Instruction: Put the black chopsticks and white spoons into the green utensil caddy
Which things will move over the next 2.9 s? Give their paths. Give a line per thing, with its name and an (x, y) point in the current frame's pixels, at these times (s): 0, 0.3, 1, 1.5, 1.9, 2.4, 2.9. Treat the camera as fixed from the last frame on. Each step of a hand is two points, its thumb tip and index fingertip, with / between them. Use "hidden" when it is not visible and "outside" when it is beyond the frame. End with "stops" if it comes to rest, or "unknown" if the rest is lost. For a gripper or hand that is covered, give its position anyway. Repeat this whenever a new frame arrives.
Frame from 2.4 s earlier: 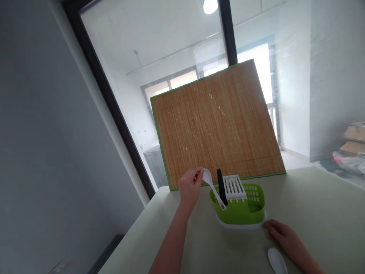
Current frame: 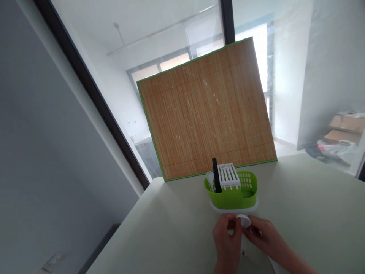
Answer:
white spoon: (244, 230) (241, 231) (203, 171) (210, 181) stops
white spoon: (274, 264) (274, 264) (274, 264) (274, 264) (274, 264) (265, 252) (233, 250)
left hand: (237, 219)/(239, 220) (236, 221)/(237, 222) (196, 165)/(196, 166) (205, 177)/(205, 179) (206, 177)/(205, 178) (230, 224)/(232, 221) (240, 237)/(244, 238)
right hand: (243, 228)/(245, 232) (239, 231)/(242, 236) (245, 225)/(244, 229) (248, 219)/(248, 224) (255, 214)/(255, 218) (265, 237)/(272, 243) (242, 223)/(240, 221)

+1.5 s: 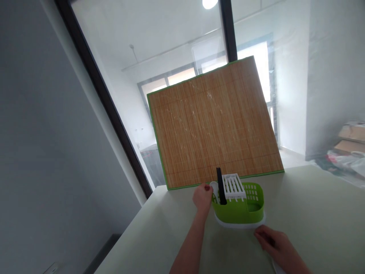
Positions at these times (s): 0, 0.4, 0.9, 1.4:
white spoon: (278, 267) (278, 267) (275, 272) (241, 265)
left hand: (210, 187)/(210, 189) (211, 187)/(209, 188) (237, 239)/(238, 236) (248, 255)/(252, 257)
right hand: (256, 235)/(256, 241) (263, 230)/(263, 235) (276, 257)/(284, 265) (250, 239)/(247, 237)

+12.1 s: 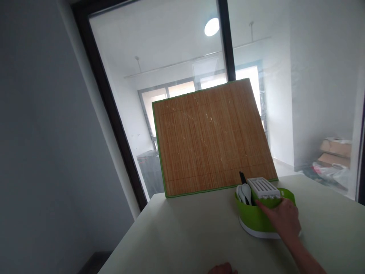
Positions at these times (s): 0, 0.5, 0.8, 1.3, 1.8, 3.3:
white spoon: (247, 193) (247, 193) (247, 193) (247, 193) (234, 206) (233, 205)
green utensil caddy: (266, 210) (253, 219) (254, 219) stops
right hand: (258, 199)/(278, 198) (246, 218)/(266, 209) (249, 227)/(267, 211) (266, 245)/(273, 226) (264, 247)/(265, 236) (258, 256)/(255, 251)

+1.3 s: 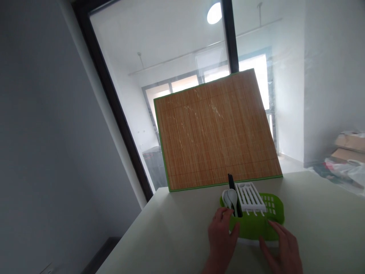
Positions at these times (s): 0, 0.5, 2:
left hand: (235, 227)/(233, 214) (231, 209)/(227, 203) (234, 191)/(230, 193)
right hand: (261, 240)/(270, 223) (260, 242)/(262, 231) (253, 250)/(251, 245)

